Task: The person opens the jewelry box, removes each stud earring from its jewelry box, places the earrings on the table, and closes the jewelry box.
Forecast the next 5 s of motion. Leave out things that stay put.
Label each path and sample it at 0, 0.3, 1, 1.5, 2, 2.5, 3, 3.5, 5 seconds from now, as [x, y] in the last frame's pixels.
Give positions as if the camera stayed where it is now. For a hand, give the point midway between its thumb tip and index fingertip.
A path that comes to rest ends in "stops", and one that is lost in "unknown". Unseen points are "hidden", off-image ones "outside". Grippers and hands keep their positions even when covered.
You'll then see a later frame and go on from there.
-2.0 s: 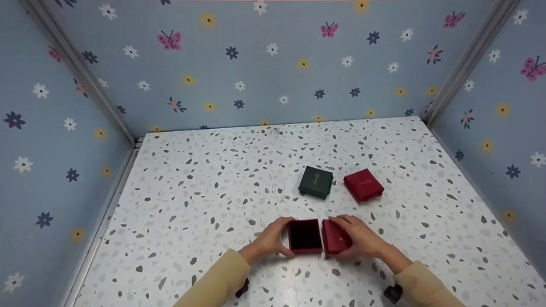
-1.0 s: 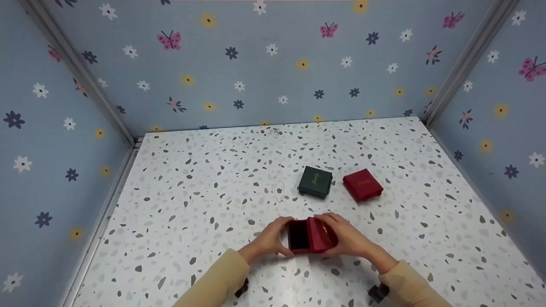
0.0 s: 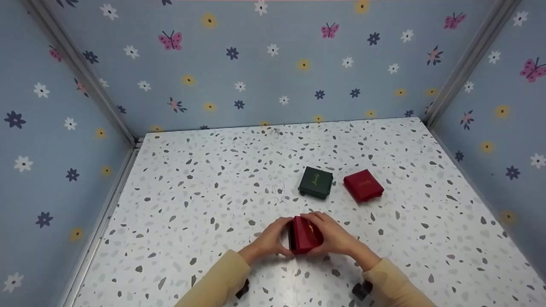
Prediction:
red jewelry box base: [293, 240] [292, 239] [292, 241] [298, 244] [298, 244] [299, 244] [301, 245] [306, 245] [311, 244]
left hand: [289, 232] [288, 231] [287, 230] [287, 229] [286, 229] [290, 229] [295, 227] [298, 230] [300, 233]
right hand: [298, 229] [297, 229] [295, 229] [292, 229] [291, 231] [291, 232] [293, 230] [299, 231] [313, 183]

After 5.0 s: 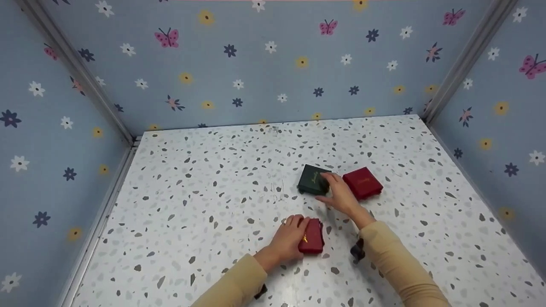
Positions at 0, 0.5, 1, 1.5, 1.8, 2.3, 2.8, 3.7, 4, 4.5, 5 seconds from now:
red jewelry box base: [310, 242] [304, 236] [289, 223] [272, 211] [260, 207] [244, 202] [233, 197] [215, 191] stops
red jewelry box lid: [308, 235] [302, 228] [287, 215] [270, 204] [258, 200] [241, 195] [230, 191] [212, 186] stops
dark green jewelry box base: [313, 185] [313, 185] [310, 184] [310, 185] [310, 185] [312, 185] [313, 190] [302, 219] [300, 230] [297, 238] [297, 241]
dark green jewelry box lid: [314, 178] [314, 178] [312, 178] [312, 178] [312, 178] [314, 178] [315, 183] [303, 212] [301, 223] [298, 232] [298, 234]
left hand: [299, 231] [292, 225] [278, 213] [261, 203] [250, 199] [233, 194] [222, 190] [204, 187] stops
right hand: [312, 181] [309, 176] [307, 175] [306, 176] [306, 176] [309, 176] [309, 182] [297, 210] [294, 221] [292, 229] [292, 231]

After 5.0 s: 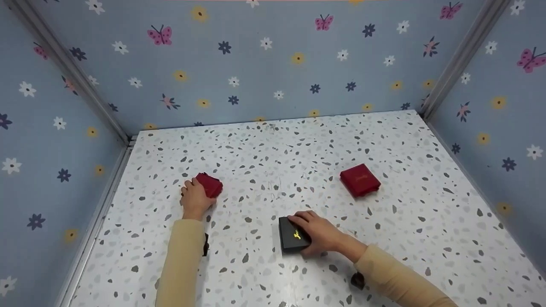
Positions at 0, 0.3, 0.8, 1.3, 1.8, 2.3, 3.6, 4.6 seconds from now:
left hand: [198, 185] [199, 185] [208, 179] [229, 184] [252, 201] [266, 220] [278, 229] [277, 228]

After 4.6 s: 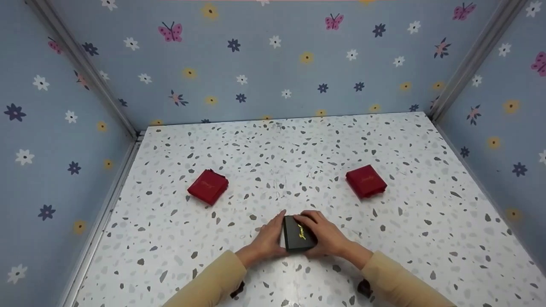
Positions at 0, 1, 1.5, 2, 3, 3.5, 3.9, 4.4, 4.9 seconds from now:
dark green jewelry box lid: [300, 232] [303, 230] [310, 230] [325, 233] [340, 233] stops
right hand: [292, 229] [296, 227] [303, 228] [317, 231] [332, 231] [332, 232] [332, 230] [323, 223] [311, 221]

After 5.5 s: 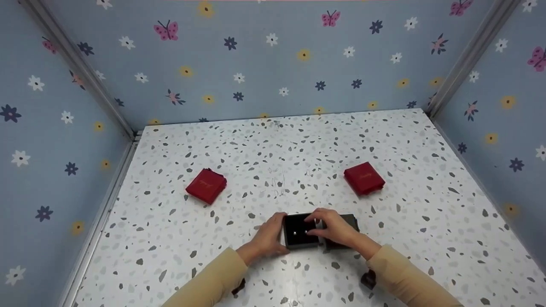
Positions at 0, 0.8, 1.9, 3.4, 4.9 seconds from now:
small stud earring: [306, 232] [306, 232] [306, 222] [301, 186] [296, 184]
right hand: [300, 223] [299, 228] [300, 217] [295, 180] [292, 179]

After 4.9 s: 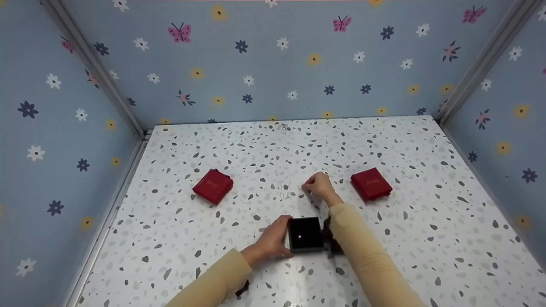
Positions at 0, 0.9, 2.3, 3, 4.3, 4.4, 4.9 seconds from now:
small stud earring: [299, 236] [299, 236] [299, 236] [299, 237] [300, 235] [300, 233] [302, 221]
right hand: [298, 183] [302, 178] [296, 224] [293, 233] [294, 229] [295, 227] [296, 215]

